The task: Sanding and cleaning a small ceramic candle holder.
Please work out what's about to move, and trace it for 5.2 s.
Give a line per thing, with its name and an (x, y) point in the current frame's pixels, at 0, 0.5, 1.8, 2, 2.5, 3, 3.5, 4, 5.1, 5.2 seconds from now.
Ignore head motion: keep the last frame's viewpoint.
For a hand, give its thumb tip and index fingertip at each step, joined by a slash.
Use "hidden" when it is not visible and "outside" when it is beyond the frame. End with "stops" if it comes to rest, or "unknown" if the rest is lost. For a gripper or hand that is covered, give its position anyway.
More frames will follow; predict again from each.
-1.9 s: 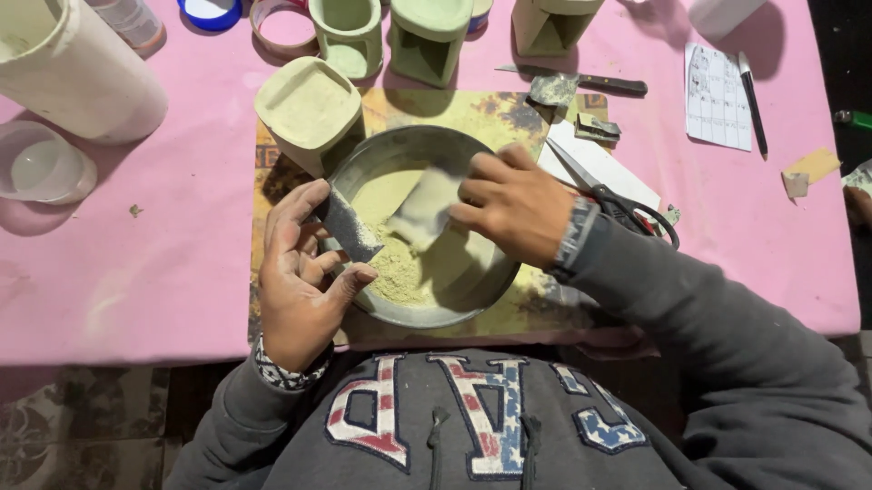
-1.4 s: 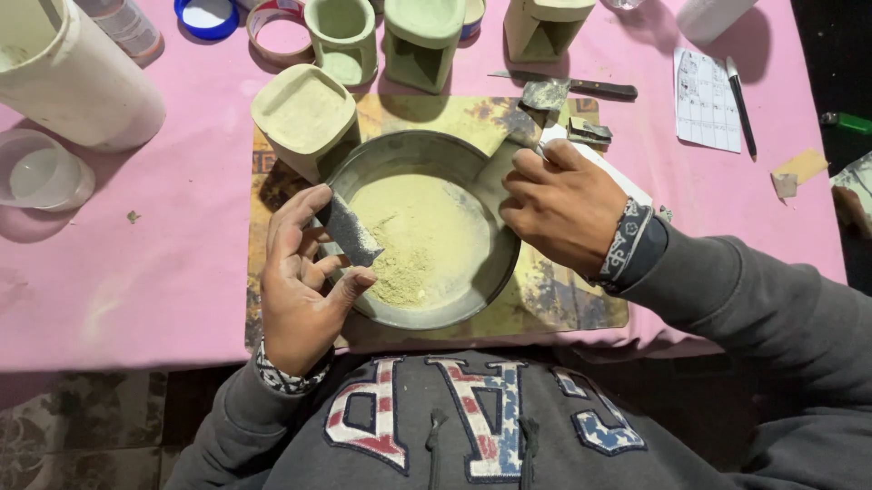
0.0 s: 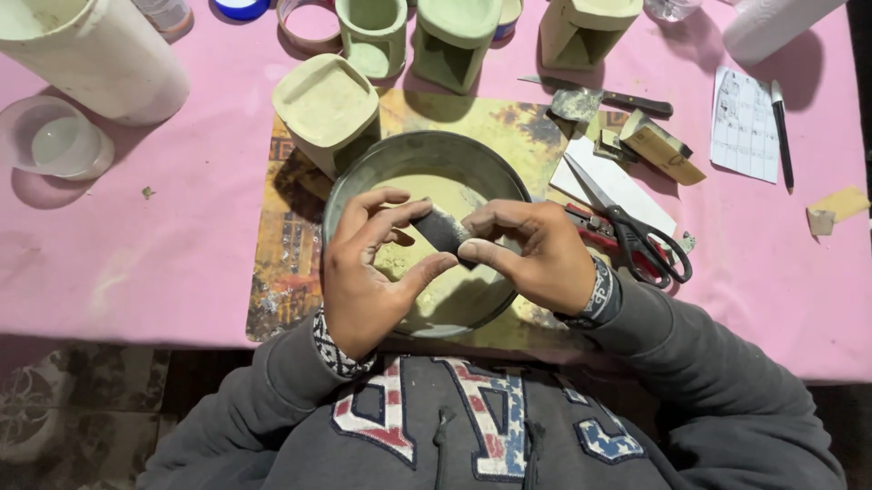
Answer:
small dark sandpaper piece: (444, 233) (440, 232) (459, 226) (465, 227) (478, 213) (479, 213) (484, 220) (487, 197) (476, 256) (477, 255)
cream square ceramic candle holder: (331, 114) (331, 114) (331, 114) (331, 114) (335, 103) (331, 91) (372, 70) (340, 63) (430, 231) (428, 228)
round metal bowl with powder: (428, 233) (428, 233) (428, 233) (428, 233) (428, 233) (428, 233) (479, 262) (462, 262) (470, 257) (470, 257)
left hand: (450, 261)/(425, 203) (440, 253)/(440, 229) (421, 234)/(398, 198) (322, 145)/(239, 77) (302, 160)/(332, 37) (313, 152)/(316, 40) (372, 196)/(305, 15) (357, 146)/(295, 20) (439, 294)/(407, 189) (440, 296)/(402, 189)
right hand: (466, 253)/(460, 241) (446, 237)/(435, 185) (461, 232)/(456, 221) (467, 230)/(458, 219) (471, 220)/(461, 208) (475, 222)/(466, 205) (494, 235)/(478, 212) (473, 213)/(470, 197) (502, 254)/(484, 246) (506, 258)/(485, 249)

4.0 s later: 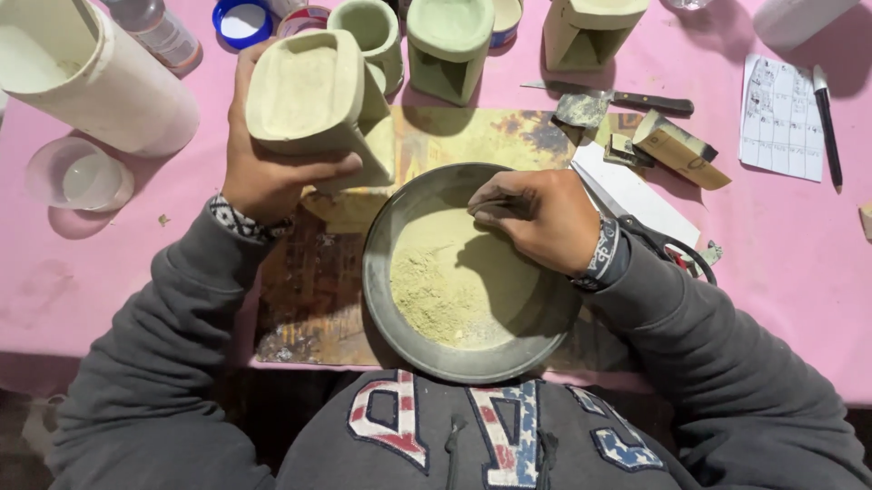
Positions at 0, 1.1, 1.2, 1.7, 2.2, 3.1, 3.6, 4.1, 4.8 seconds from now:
small dark sandpaper piece: (493, 207) (478, 270) (479, 268) (475, 272) (475, 274) (475, 279) (476, 275) (495, 248) (474, 271)
cream square ceramic candle holder: (320, 105) (431, 256) stops
left hand: (360, 168)/(294, 56) (447, 307)/(413, 204) (447, 309)/(408, 205) (454, 314)/(404, 204) (452, 317)/(400, 206) (453, 314)/(402, 205) stops
right hand: (481, 223)/(477, 208) (505, 266)/(484, 261) (509, 270)/(486, 263) (513, 281)/(483, 268) (519, 284)/(485, 273) (516, 282)/(485, 270) (513, 277)/(485, 267) (517, 248)/(507, 240) (515, 283)/(484, 269)

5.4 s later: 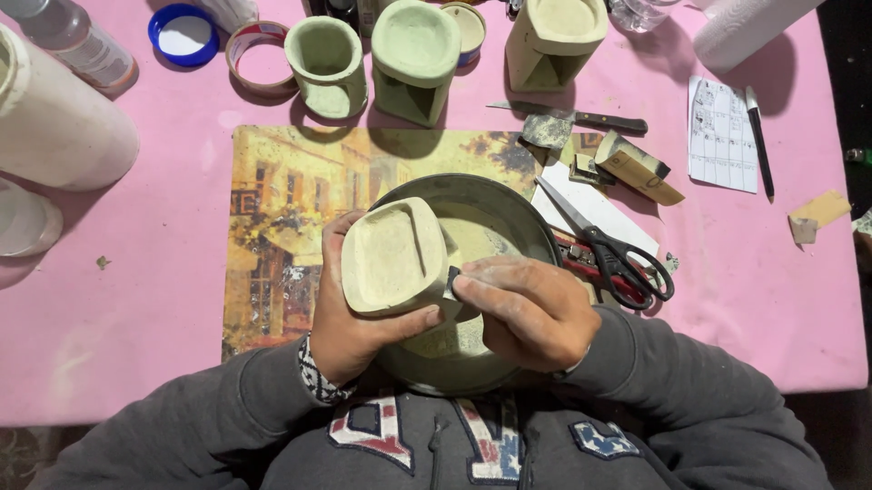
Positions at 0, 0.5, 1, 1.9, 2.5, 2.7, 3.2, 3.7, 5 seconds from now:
small dark sandpaper piece: (452, 282) (454, 279) (455, 270) (453, 281) (451, 287) (450, 286) (449, 281) (465, 257) (447, 281)
right hand: (497, 296)/(467, 279) (495, 298)/(468, 280) (493, 297)/(466, 273) (487, 282)/(467, 272) (490, 290)/(465, 281) (491, 291)/(464, 275) (489, 291)/(462, 274) (497, 268)/(478, 251) (487, 291)/(462, 274)

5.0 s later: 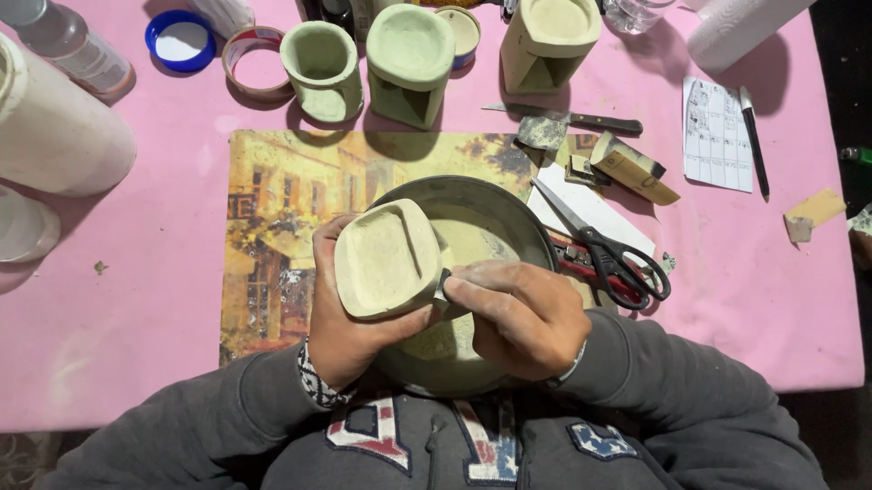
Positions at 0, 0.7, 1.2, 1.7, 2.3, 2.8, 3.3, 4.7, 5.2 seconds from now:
small dark sandpaper piece: (443, 283) (456, 257) (448, 269) (462, 262) (446, 272) (448, 268) (447, 272) (452, 243) (448, 279)
right hand: (483, 293)/(458, 276) (489, 269)/(469, 252) (480, 286)/(459, 271) (498, 274)/(473, 256) (488, 291)/(459, 270) (480, 285)/(456, 268) (482, 282)/(460, 270) (483, 275)/(460, 249) (487, 289)/(460, 276)

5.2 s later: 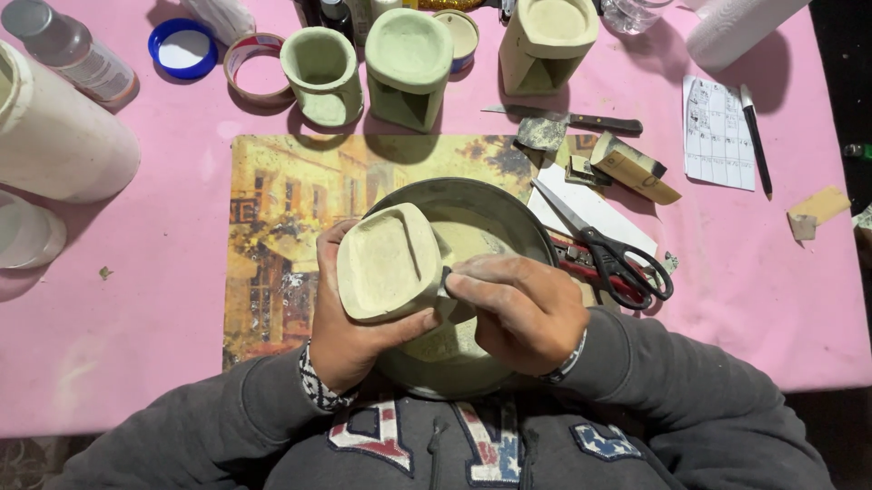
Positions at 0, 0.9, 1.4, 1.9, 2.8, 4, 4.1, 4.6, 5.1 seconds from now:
small dark sandpaper piece: (446, 282) (453, 279) (465, 276) (481, 283) (478, 261) (459, 298) (463, 286) (458, 278) (458, 275)
cream square ceramic candle holder: (399, 271) (404, 272) (406, 272) (404, 270) (401, 318) (397, 334) stops
left hand: (431, 317)/(368, 224) (430, 320)/(371, 223) (427, 320)/(376, 222) (422, 311)/(382, 221) (327, 286)/(424, 236) (329, 318)/(425, 250) (328, 319)/(424, 253) (321, 317)/(419, 249) (324, 319)/(418, 247)
right hand: (485, 291)/(457, 278) (489, 286)/(466, 271) (490, 286)/(475, 271) (507, 298)/(479, 281) (496, 259)/(487, 251) (492, 312)/(472, 302) (502, 303)/(473, 289) (503, 291)/(470, 280) (501, 290)/(468, 279)

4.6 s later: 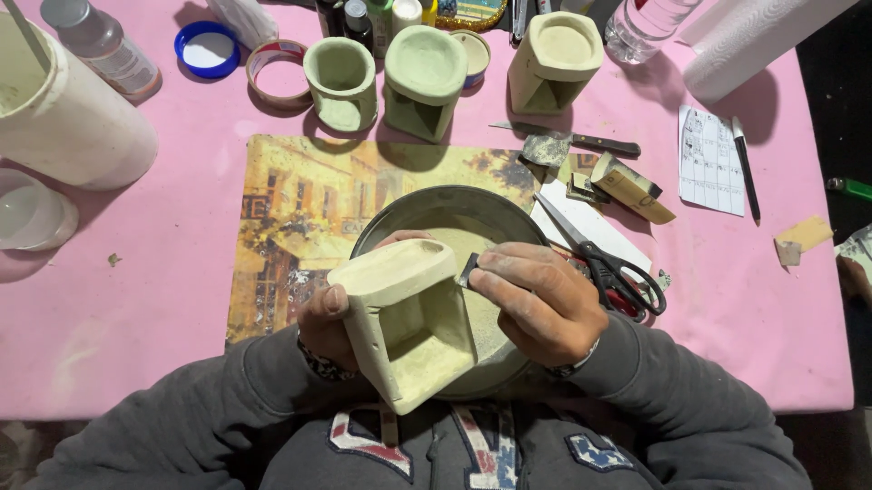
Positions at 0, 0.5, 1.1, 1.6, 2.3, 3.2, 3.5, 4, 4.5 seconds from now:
small dark sandpaper piece: (469, 269) (469, 267) (465, 281) (462, 277) (488, 250) (460, 288) (461, 285) (463, 283) (481, 240)
right hand: (511, 285)/(482, 270) (509, 284)/(479, 269) (509, 288)/(480, 273) (504, 285)/(475, 270) (530, 257)/(507, 241) (485, 300)/(468, 282) (488, 301)/(470, 289) (493, 299)/(472, 288) (522, 248)/(492, 233)

